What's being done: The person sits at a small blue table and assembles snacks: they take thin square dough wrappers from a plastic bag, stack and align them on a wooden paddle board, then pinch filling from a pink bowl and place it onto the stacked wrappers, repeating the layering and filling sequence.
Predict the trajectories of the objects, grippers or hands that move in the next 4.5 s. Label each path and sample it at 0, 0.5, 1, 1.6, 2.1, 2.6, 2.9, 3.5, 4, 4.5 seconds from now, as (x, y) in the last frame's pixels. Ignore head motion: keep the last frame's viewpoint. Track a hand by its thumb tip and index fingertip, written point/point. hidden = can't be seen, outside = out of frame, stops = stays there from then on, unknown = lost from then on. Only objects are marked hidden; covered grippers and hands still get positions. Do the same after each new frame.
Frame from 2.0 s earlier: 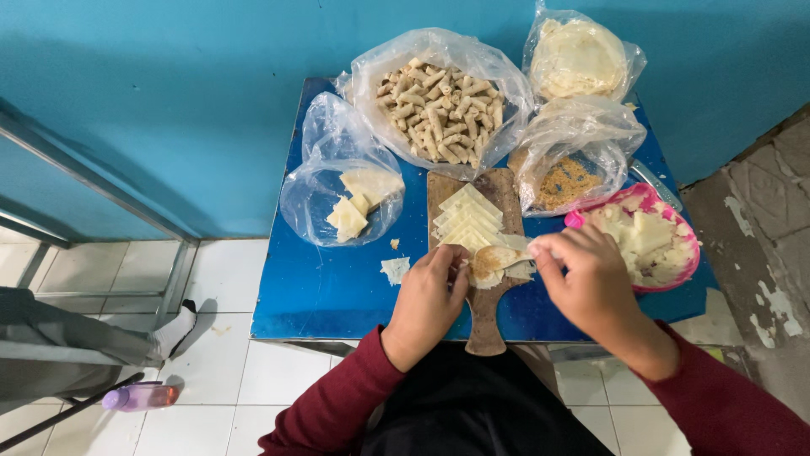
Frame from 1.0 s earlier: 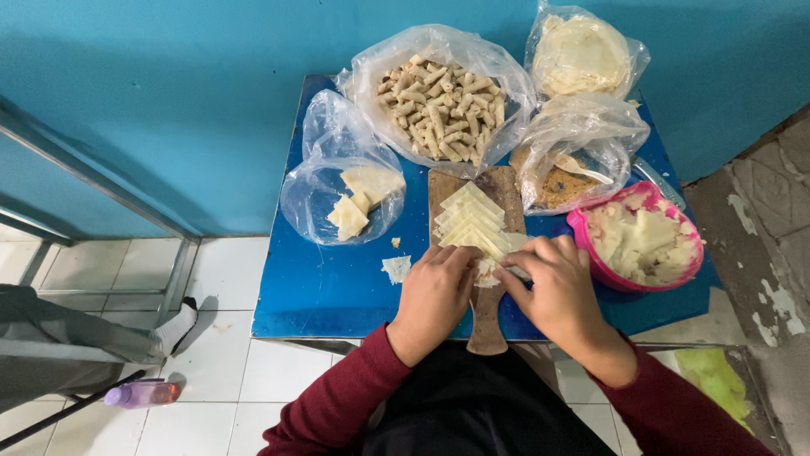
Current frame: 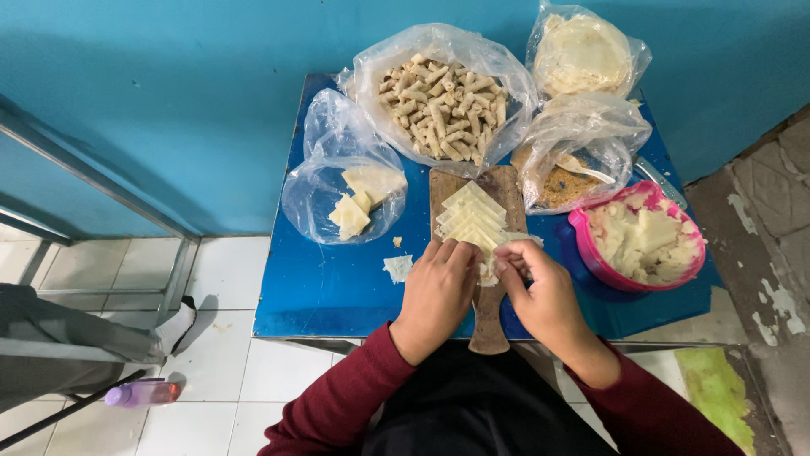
left hand: (475, 270)/(472, 258) (475, 269)/(475, 260) (473, 273)/(475, 267) (468, 277)/(476, 271) (468, 274)/(467, 269) (478, 290)/(475, 270) (482, 287)/(474, 270) (474, 262)/(471, 260) stops
right hand: (497, 266)/(501, 253) (494, 270)/(499, 252) (500, 274)/(503, 260) (498, 280)/(504, 274) (496, 286)/(486, 270) (495, 282)/(487, 267) (495, 279)/(495, 269) (490, 265)/(498, 263) (490, 262)/(490, 253) (488, 256)/(489, 252)

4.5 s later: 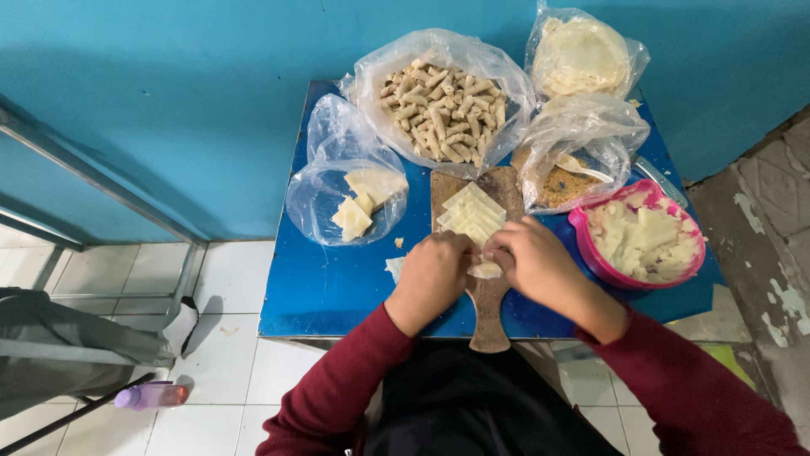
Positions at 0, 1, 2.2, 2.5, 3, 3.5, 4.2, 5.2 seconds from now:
thin square dough wrapper: (481, 256) (474, 245) (474, 229) (472, 238) hidden hidden hidden hidden
small translucent wrapper scrap: (395, 267) (395, 267) (395, 267) (395, 267) (395, 267) (406, 266) (488, 254) hidden
left hand: (472, 258)/(471, 254) (468, 253)/(467, 244) (462, 253)/(462, 217) (482, 252)/(481, 226) (443, 163)/(440, 109) (401, 259)/(396, 256) (483, 253)/(480, 245) (462, 256)/(463, 242)
right hand: (489, 256)/(490, 252) (486, 250)/(485, 244) (498, 225)/(494, 202) (503, 233)/(495, 214) (534, 285)/(530, 264) (532, 255)/(538, 234) (589, 172)/(603, 158) (619, 164)/(622, 160)

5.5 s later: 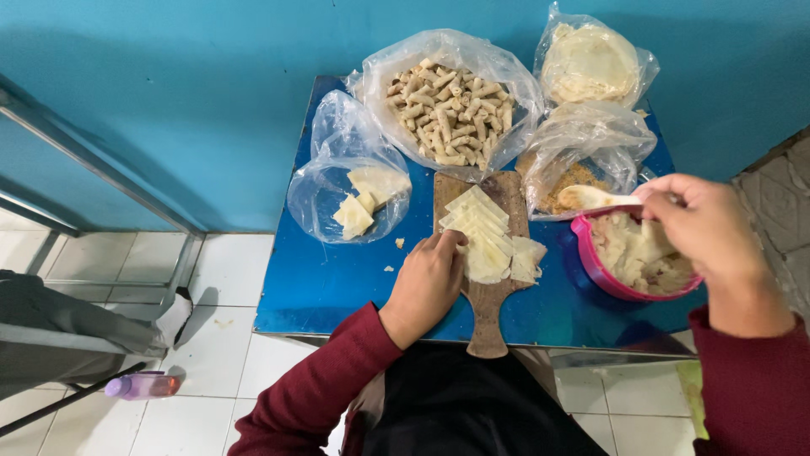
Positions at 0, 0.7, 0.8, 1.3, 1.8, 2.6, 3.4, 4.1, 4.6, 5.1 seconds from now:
white plastic spoon: (600, 198) (492, 251) (491, 253) (541, 222) (576, 173) stops
left hand: (459, 256)/(461, 243) (454, 264)/(441, 260) (455, 264)/(443, 259) (457, 262)/(448, 259) (464, 259)/(463, 247) (474, 263)/(477, 245) (475, 262)/(476, 248) (474, 262)/(474, 246) (474, 265)/(471, 253) (465, 265)/(472, 256)
right hand: (645, 196)/(636, 197) (541, 259)/(529, 253) (541, 269)/(524, 260) (590, 237)/(576, 235) (522, 251)/(522, 244) (503, 277)/(506, 263) (501, 271)/(506, 266) (495, 268)/(501, 259) (507, 261)/(503, 243) (483, 267)/(489, 245)

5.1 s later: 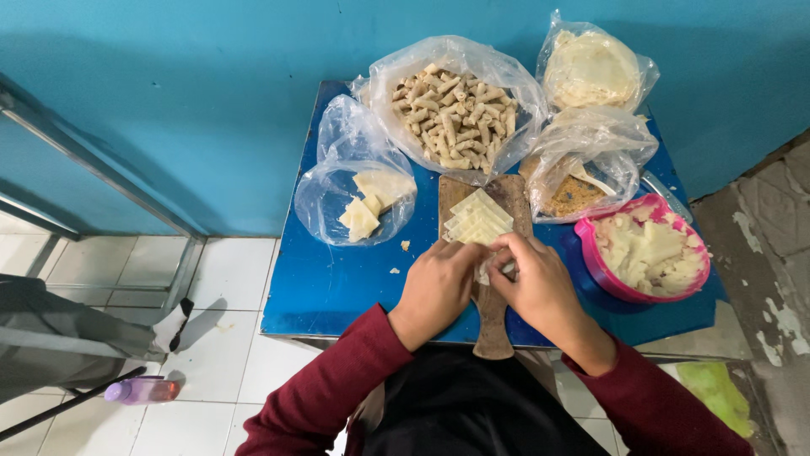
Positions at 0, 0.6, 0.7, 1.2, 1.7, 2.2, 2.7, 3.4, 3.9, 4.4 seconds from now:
thin square dough wrapper: (489, 266) (485, 270) (486, 266) (480, 261) (476, 257) (474, 255) (473, 246) (468, 230) (493, 221) hidden
left hand: (472, 268)/(479, 258) (477, 283)/(478, 264) (474, 278)/(477, 262) (464, 264)/(469, 253) (462, 258)/(465, 251) (463, 257)/(459, 252) (459, 250)/(460, 242) (460, 242)/(464, 215) (462, 242)/(455, 221) (469, 239)/(456, 226)
right hand: (490, 269)/(495, 247) (495, 266)/(496, 264) (493, 263)/(496, 261) (491, 262)/(494, 256) (484, 257)/(485, 254) (478, 257)/(485, 250) (476, 250)/(482, 241) (491, 243)/(474, 225) (495, 226)/(491, 219) (508, 175)/(512, 139)

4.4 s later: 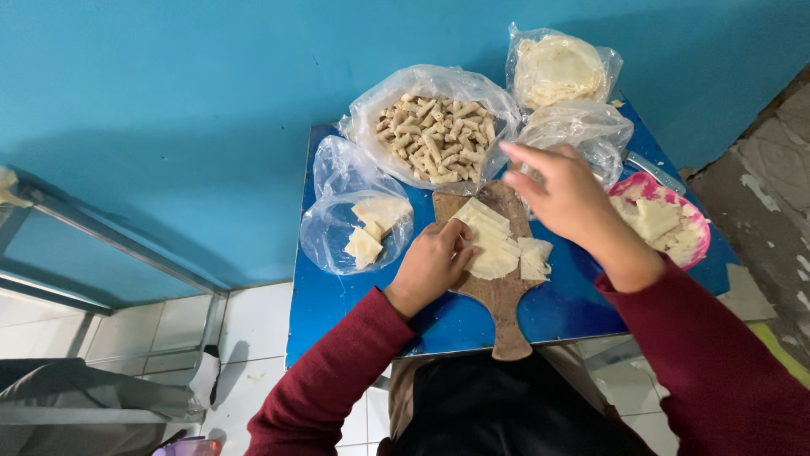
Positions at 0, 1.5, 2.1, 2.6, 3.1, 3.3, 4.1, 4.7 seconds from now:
white plastic spoon: (576, 166) (576, 166) (576, 166) (576, 166) (576, 166) (576, 166) (565, 166) (564, 180)
torn dough wrapper piece: (534, 258) (495, 261) (444, 242) (424, 295) (433, 310) stops
left hand: (479, 248)/(464, 237) (487, 252)/(492, 250) (443, 234)/(442, 231) (435, 287)/(427, 276) (445, 247)/(436, 245) (464, 256)/(457, 252) (466, 262)/(455, 256) (471, 259)/(461, 241)
right hand: (505, 179)/(502, 144) (501, 250)/(497, 244) (507, 241)/(507, 236) (485, 262)/(487, 257) (484, 258)/(472, 254) (513, 233)/(492, 225) (587, 183)/(599, 174) (590, 162)/(581, 162)

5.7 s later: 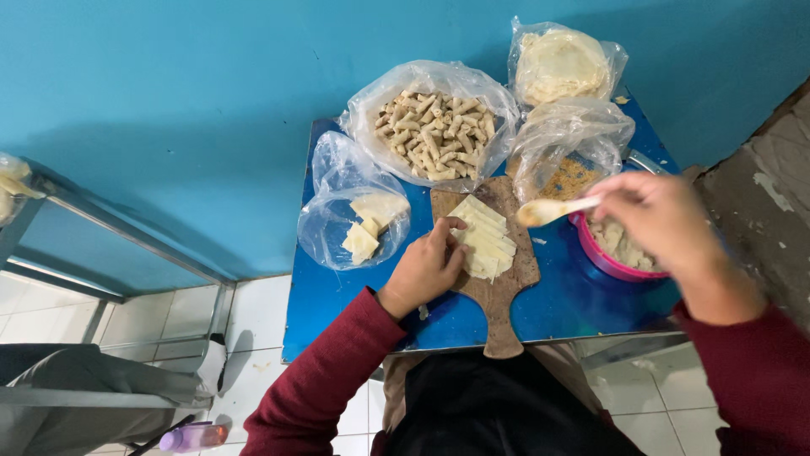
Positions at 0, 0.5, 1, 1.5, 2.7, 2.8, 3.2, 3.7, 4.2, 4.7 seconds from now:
white plastic spoon: (554, 209) (497, 247) (582, 162) (571, 176) stops
left hand: (467, 249)/(460, 227) (468, 256)/(462, 226) (464, 252)/(461, 226) (468, 250)/(473, 225) (478, 264)/(481, 253) (480, 265)/(482, 255) (480, 264)/(475, 249) (481, 263)/(476, 249) (481, 265)/(481, 254) (476, 265)/(481, 256)
right hand: (604, 206)/(592, 195) (538, 260)/(523, 248) (596, 169)/(595, 163) (501, 259)/(505, 249) (517, 267)/(500, 258) (514, 267)/(500, 256) (494, 263)/(499, 246) (498, 264)/(504, 256) (495, 262)/(496, 249) (508, 278)/(508, 268)

